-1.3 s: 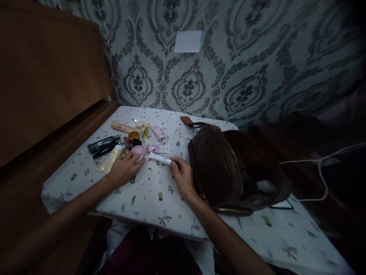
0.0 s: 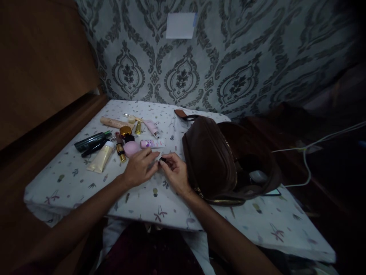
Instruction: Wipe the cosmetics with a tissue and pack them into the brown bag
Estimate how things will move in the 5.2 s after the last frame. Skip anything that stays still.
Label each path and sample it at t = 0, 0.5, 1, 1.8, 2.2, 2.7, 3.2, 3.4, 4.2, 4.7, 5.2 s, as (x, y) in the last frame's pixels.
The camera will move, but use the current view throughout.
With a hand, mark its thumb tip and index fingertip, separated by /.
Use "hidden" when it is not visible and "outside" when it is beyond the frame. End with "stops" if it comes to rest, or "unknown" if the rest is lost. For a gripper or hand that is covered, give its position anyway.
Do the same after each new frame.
white tube with black cap: (158, 157) (156, 156) (153, 159) (158, 161) (156, 161) (157, 158) (158, 154) (156, 155) (152, 173) (159, 176) (155, 173)
white tissue: (156, 160) (150, 158) (151, 164) (155, 164) (154, 163) (152, 159) (146, 152) (143, 151) (166, 180) (157, 175) hidden
left hand: (156, 160)/(160, 155) (155, 161)/(158, 149) (156, 155)/(152, 164) (155, 165)/(161, 159) (155, 161)/(157, 162) (151, 157)/(155, 157) (144, 150)/(146, 149) (144, 148)/(145, 149) (160, 185)/(166, 181) (149, 175)/(157, 171) (139, 167)/(145, 162)
right hand: (160, 161)/(161, 159) (163, 158)/(164, 157) (158, 167)/(148, 164) (161, 159)/(162, 159) (158, 162)/(161, 160) (162, 158)/(164, 157) (166, 156)/(168, 155) (166, 157)/(167, 157) (165, 181)/(166, 185) (163, 182)/(162, 181) (163, 182)/(162, 180)

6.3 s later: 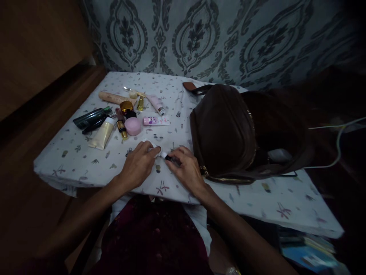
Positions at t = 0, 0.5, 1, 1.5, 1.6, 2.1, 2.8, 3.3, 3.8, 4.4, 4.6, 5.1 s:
white tube with black cap: (162, 154) (158, 150) (157, 149) (159, 151) (159, 151) (159, 152) (158, 146) (158, 149) (160, 151) (159, 150) stops
white tissue: hidden (143, 144) (165, 155) hidden hidden hidden (168, 153) hidden hidden hidden (166, 155) (165, 155)
left hand: (153, 155)/(160, 151) (143, 144)/(145, 139) (157, 159)/(166, 154) (140, 144)/(146, 138) (141, 143)/(147, 138) (145, 145)/(153, 140) (156, 156)/(167, 152) (142, 141)/(148, 136) (148, 150)/(155, 144) (147, 146)/(153, 140) (156, 159)/(166, 153) (144, 141)/(149, 137)

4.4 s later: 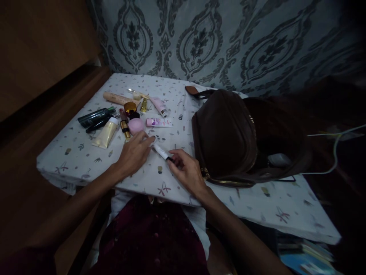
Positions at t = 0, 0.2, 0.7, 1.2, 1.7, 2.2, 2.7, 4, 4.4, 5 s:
white tube with black cap: (161, 151) (160, 150) (159, 151) (159, 148) (161, 150) (164, 145) (166, 132) (171, 158) (183, 165) outside
white tissue: hidden (169, 155) (168, 156) (167, 156) (146, 142) (154, 143) (161, 147) (144, 161) (153, 161) (233, 195)
left hand: (150, 146)/(156, 141) (159, 160)/(169, 154) (147, 142)/(151, 138) (159, 160)/(167, 154) (150, 141)/(150, 139) (161, 135)/(158, 140) (170, 142)/(168, 142) (157, 141)/(150, 155) (167, 146)/(157, 154) (253, 194)/(247, 190)
right hand: (170, 161)/(167, 154) (171, 160)/(169, 153) (169, 161)/(165, 159) (171, 158)/(168, 153) (170, 157)/(169, 152) (167, 157)/(166, 148) (166, 154)/(163, 138) (173, 161)/(169, 154) (183, 169)/(179, 161) unknown

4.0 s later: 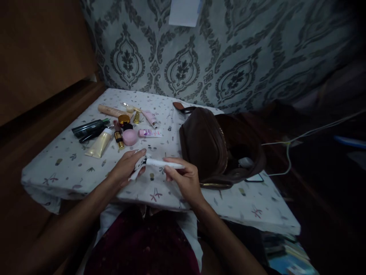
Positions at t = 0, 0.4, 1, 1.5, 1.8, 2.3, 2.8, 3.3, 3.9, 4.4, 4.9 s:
white tube with black cap: (162, 163) (171, 169) (317, 150) (292, 141) (294, 138) (270, 163) (246, 168) (246, 167) (245, 167) (245, 167) (242, 165)
white tissue: (138, 167) (147, 167) (212, 191) hidden hidden hidden hidden hidden hidden hidden (180, 185)
left hand: (150, 149)/(144, 162) (159, 153)/(150, 161) (225, 188)/(222, 187) (229, 200)/(249, 189) (223, 195)/(243, 181) (217, 191)/(232, 181) (220, 192)/(236, 185) (215, 191)/(235, 179) (216, 190)/(237, 176) (217, 191)/(241, 173) (189, 187)/(196, 183)
right hand: (164, 166)/(161, 160) (172, 173)/(169, 166) (359, 149)/(320, 146) (306, 134)/(292, 142) (316, 130)/(297, 134) (275, 154)/(280, 172) (248, 164)/(258, 179) (253, 167)/(244, 160) (253, 166)/(239, 161) (256, 164)/(240, 157) (272, 164)/(260, 149)

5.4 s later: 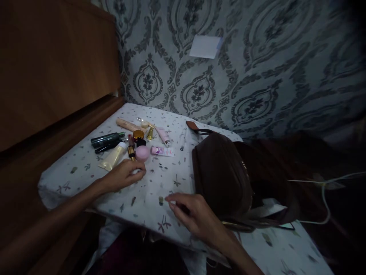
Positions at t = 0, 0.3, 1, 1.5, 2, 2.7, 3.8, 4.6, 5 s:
white tissue: (136, 171) (131, 168) (121, 160) (115, 155) (147, 165) (149, 176) (148, 173) (147, 170) (152, 171)
gold and black cosmetic bottle: (132, 152) (132, 154) (132, 155) (134, 158) (141, 163) (154, 173) (158, 172) stops
left hand: (144, 172)/(142, 179) (131, 159)/(131, 163) (129, 158)/(130, 158) (110, 140)/(112, 142) (151, 171)/(151, 169) (152, 163)/(146, 171) (154, 160)/(150, 167) (162, 163)/(156, 168) (162, 163)/(155, 169)
right hand: (171, 203)/(162, 202) (151, 170)/(148, 164) (134, 164)/(134, 160) (138, 166)/(137, 162) (152, 170)/(151, 175) (159, 169)/(157, 175) (168, 169)/(164, 171) (165, 170)/(163, 167) (162, 174)/(159, 167)

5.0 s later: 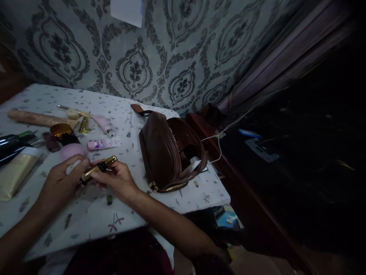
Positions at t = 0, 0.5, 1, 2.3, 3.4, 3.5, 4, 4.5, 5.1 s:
white tissue: (82, 174) (92, 173) (99, 163) (93, 160) (93, 170) (91, 166) (98, 162) (92, 166) (95, 175)
gold and black cosmetic bottle: (98, 169) (98, 184) (95, 186) (108, 162) (106, 159) (104, 161) (107, 155) (105, 163) (107, 167)
left hand: (93, 160)/(90, 169) (103, 169)/(101, 170) (100, 163)/(89, 175) (96, 146)/(96, 160) (96, 148)/(96, 160) (92, 149)/(95, 157) (102, 161)/(106, 155) (99, 167)/(103, 158) (88, 176)/(104, 170)
right hand: (90, 174)/(93, 165) (83, 193)/(89, 189) (79, 194)/(88, 188) (100, 161)/(102, 155) (97, 161)/(101, 155) (96, 162)/(100, 159) (101, 159)/(102, 161) (101, 162)/(103, 164) (107, 166)/(111, 165)

